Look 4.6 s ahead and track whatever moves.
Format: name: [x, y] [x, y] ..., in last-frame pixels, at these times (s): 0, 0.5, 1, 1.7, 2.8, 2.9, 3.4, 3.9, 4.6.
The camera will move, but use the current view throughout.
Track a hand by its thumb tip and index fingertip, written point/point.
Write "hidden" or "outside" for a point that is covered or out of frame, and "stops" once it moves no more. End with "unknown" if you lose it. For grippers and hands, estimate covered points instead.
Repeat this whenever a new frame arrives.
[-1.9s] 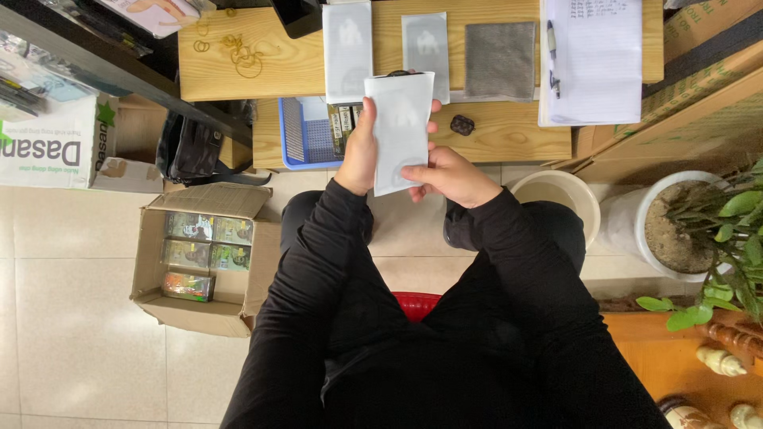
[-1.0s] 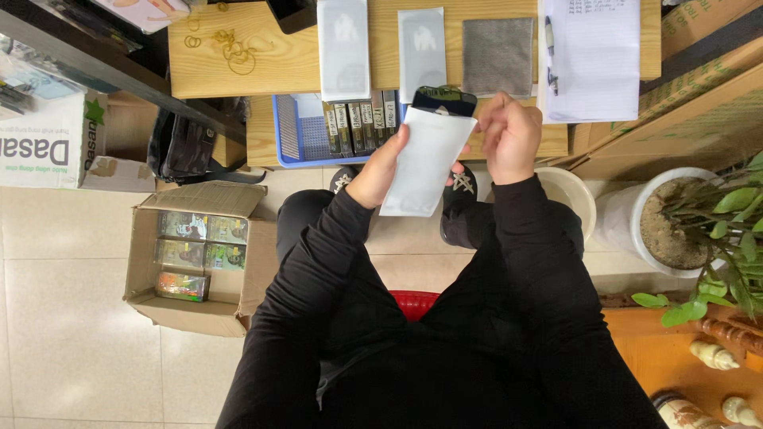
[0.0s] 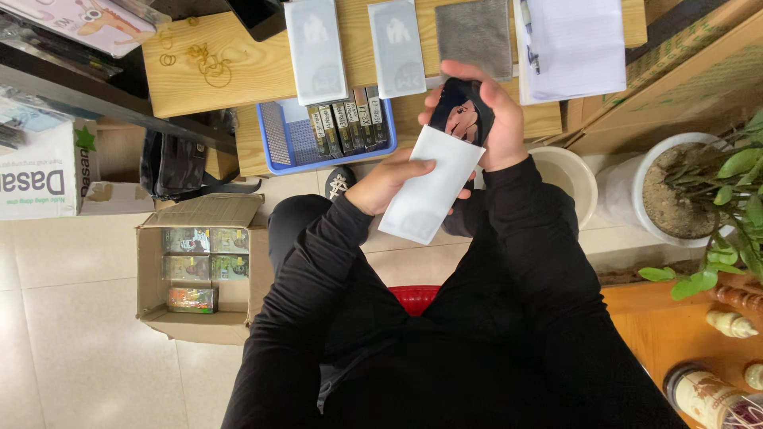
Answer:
white translucent sleeve: [430, 185] [426, 188] [413, 185] [397, 159] [358, 144] [367, 148] [366, 147] [361, 147] [354, 145]
black glass screen protector with gorilla print: [454, 131] [523, 90] [446, 139] [406, 141] [367, 121] [379, 127] [381, 127] [376, 126] [363, 117]
left hand: [435, 171]/[460, 168] [433, 176]/[439, 179] [408, 145]/[430, 155] [378, 121]/[435, 128] [327, 98]/[387, 95] [351, 107]/[398, 99] [353, 108]/[394, 111] [339, 97]/[402, 99] [332, 85]/[387, 103]
right hand: [484, 90]/[447, 73] [607, 48]/[564, 22] [493, 66]/[437, 69] [444, 121]/[426, 64] [381, 209]/[348, 170] [390, 181]/[362, 141] [404, 172]/[386, 113] [381, 199]/[350, 158] [376, 230]/[340, 189]

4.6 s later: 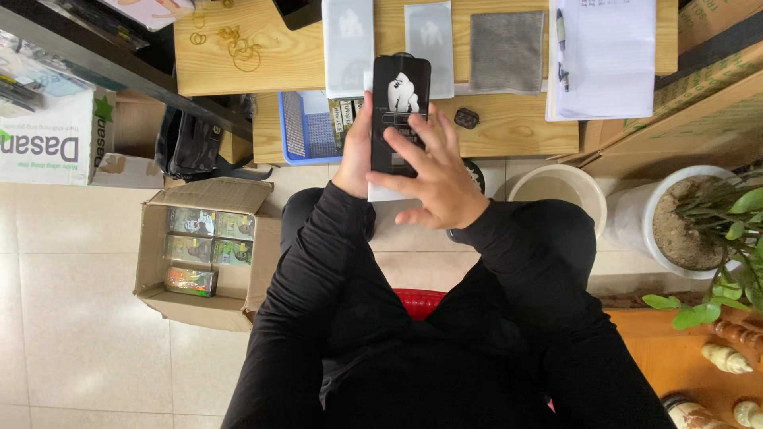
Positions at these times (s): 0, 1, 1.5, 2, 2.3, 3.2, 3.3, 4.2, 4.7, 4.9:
white translucent sleeve: [386, 145] [409, 175] [403, 155] [400, 150] [370, 128] [355, 123] [363, 125] [371, 132] [371, 133] [388, 135]
black glass screen protector with gorilla print: [399, 118] [431, 151] [418, 137] [418, 129] [375, 103] [357, 97] [364, 101] [367, 106] [383, 111] [403, 117]
left hand: [372, 83]/[425, 107] [415, 125]/[449, 122] [388, 117]/[442, 127] [391, 107]/[422, 107] [342, 88]/[395, 85] [315, 87]/[367, 59] [323, 88]/[377, 69] [324, 92]/[383, 79] [352, 93]/[388, 86] [400, 114]/[379, 67]
right hand: [398, 232]/[366, 187] [450, 160]/[440, 94] [459, 138]/[457, 75] [455, 143]/[450, 82] [427, 173]/[409, 122] [417, 196]/[394, 148] [402, 211]/[380, 164] [409, 203]/[390, 156] [406, 218]/[380, 177] [423, 195]/[395, 156]

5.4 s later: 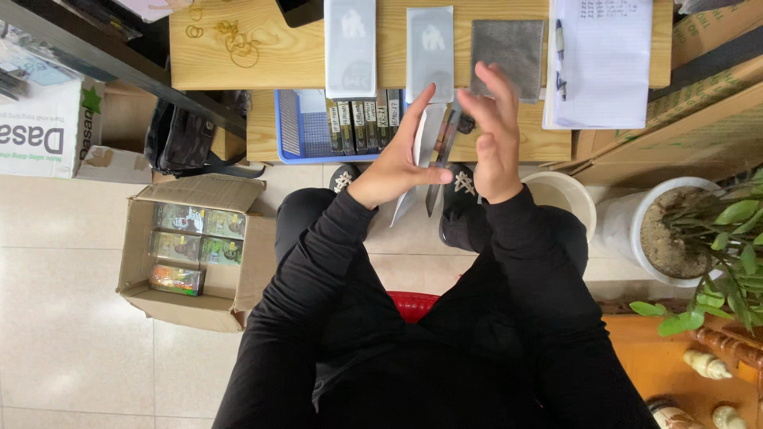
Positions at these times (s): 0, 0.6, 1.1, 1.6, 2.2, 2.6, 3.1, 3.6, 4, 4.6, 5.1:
white translucent sleeve: [420, 157] [390, 144] [414, 152] [373, 146] [399, 173] [383, 157] [398, 180] [408, 187] [407, 171] [391, 151] [360, 135]
black glass screen protector with gorilla print: [441, 155] [406, 131] [439, 150] [381, 115] [421, 157] [394, 129] [424, 154] [432, 159] [424, 147] [395, 122] [361, 105]
left hand: [454, 180]/[434, 92] [413, 131]/[386, 72] [440, 170]/[415, 75] [337, 85]/[403, 80] [403, 124]/[440, 108] [357, 98]/[422, 102] [408, 123]/[442, 142] [422, 131]/[452, 134] [396, 124]/[447, 132] [366, 103]/[415, 99] [324, 88]/[377, 74]
right hand: [488, 145]/[456, 100] [434, 194]/[403, 159] [481, 154]/[460, 96] [391, 228]/[364, 183] [464, 150]/[446, 94] [388, 239]/[359, 196] [439, 183]/[412, 128] [439, 176]/[427, 111] [473, 142]/[472, 79] [438, 177]/[426, 113] [426, 212]/[402, 157]

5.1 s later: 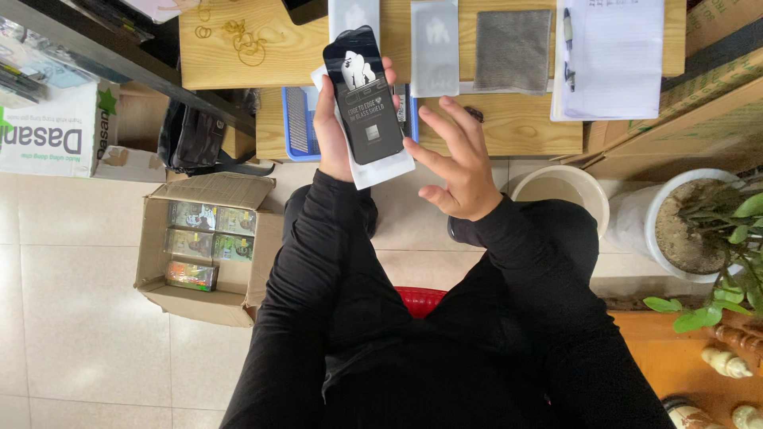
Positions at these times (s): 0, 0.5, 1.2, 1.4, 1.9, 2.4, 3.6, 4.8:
white translucent sleeve: [364, 126] [419, 142] [411, 139] [418, 142] [419, 144] [417, 144] [414, 143] [409, 143]
black glass screen protector with gorilla print: [364, 97] [438, 128] [490, 150] [485, 146] [477, 140] stops
left hand: [327, 80]/[380, 65] [433, 128]/[440, 95] [423, 123]/[424, 87] [432, 131]/[438, 94] [438, 129]/[437, 97] [437, 122]/[436, 103] [436, 128]/[431, 96] [433, 121]/[422, 98]
right hand: [428, 202]/[404, 147] [458, 128]/[476, 77] [539, 127]/[479, 79] [533, 117]/[478, 80] [524, 100]/[474, 76] [525, 98]/[476, 74] [524, 107]/[478, 78] [510, 109]/[470, 79]

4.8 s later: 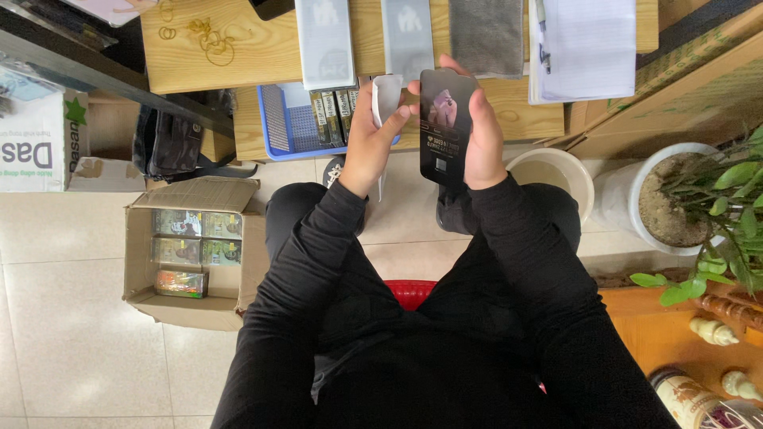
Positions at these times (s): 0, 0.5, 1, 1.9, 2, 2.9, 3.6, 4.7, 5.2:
white translucent sleeve: [384, 136] [413, 136] [398, 162] [397, 163] [397, 162] [399, 152] [396, 155] [398, 148] [399, 161]
black glass screen protector with gorilla print: [446, 127] [431, 124] [413, 126] [413, 127] [412, 126] [470, 137] [451, 146] [454, 138] [482, 122]
left hand: [406, 112]/[394, 89] [435, 138]/[431, 98] [381, 121]/[427, 106] [381, 118]/[428, 104] [381, 117]/[429, 103] [407, 124]/[411, 138] [411, 137]/[406, 136] [412, 146]/[410, 135] [411, 122]/[416, 124]
right hand: [480, 96]/[439, 67] [443, 102]/[453, 63] [451, 117]/[454, 76] [450, 116]/[455, 75] [448, 115]/[453, 74] [495, 97]/[452, 73] [443, 115]/[422, 87] [459, 96]/[435, 77] [539, 63]/[473, 51]

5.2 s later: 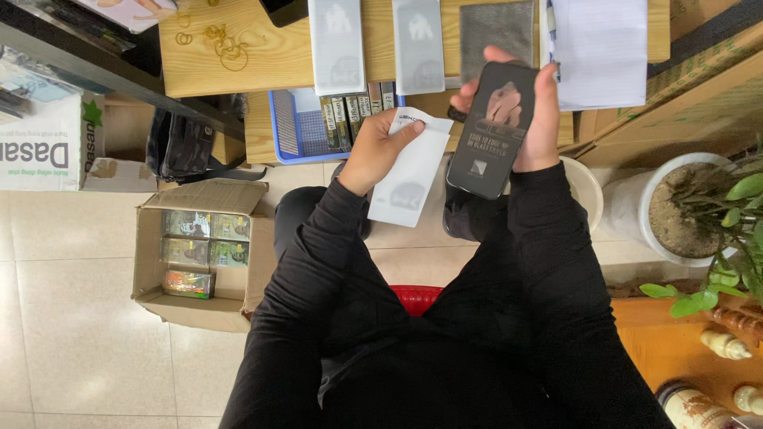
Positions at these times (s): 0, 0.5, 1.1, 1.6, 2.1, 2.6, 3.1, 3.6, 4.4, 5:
white translucent sleeve: [410, 167] [412, 194] [417, 204] [431, 209] [434, 205] [423, 176] [416, 166] [417, 156] [425, 105] [428, 102]
black glass screen protector with gorilla print: [494, 130] [510, 115] [497, 130] [485, 123] [487, 117] [427, 149] hidden hidden hidden hidden
left hand: [422, 129]/[427, 131] [444, 174]/[409, 169] [451, 190]/[446, 192] [461, 186]/[465, 188] [460, 182]/[467, 178] [433, 135]/[437, 127] [426, 129]/[424, 127] [431, 145]/[425, 135] [418, 116]/[377, 104] [420, 113]/[380, 117]
right hand: [553, 73]/[486, 60] [582, 66]/[517, 37] [547, 77]/[481, 61] [545, 74]/[479, 50] [554, 73]/[495, 45] [474, 93]/[430, 96] [429, 142]/[426, 115] [433, 139]/[427, 126] [434, 117]/[475, 93] [432, 113]/[477, 92]

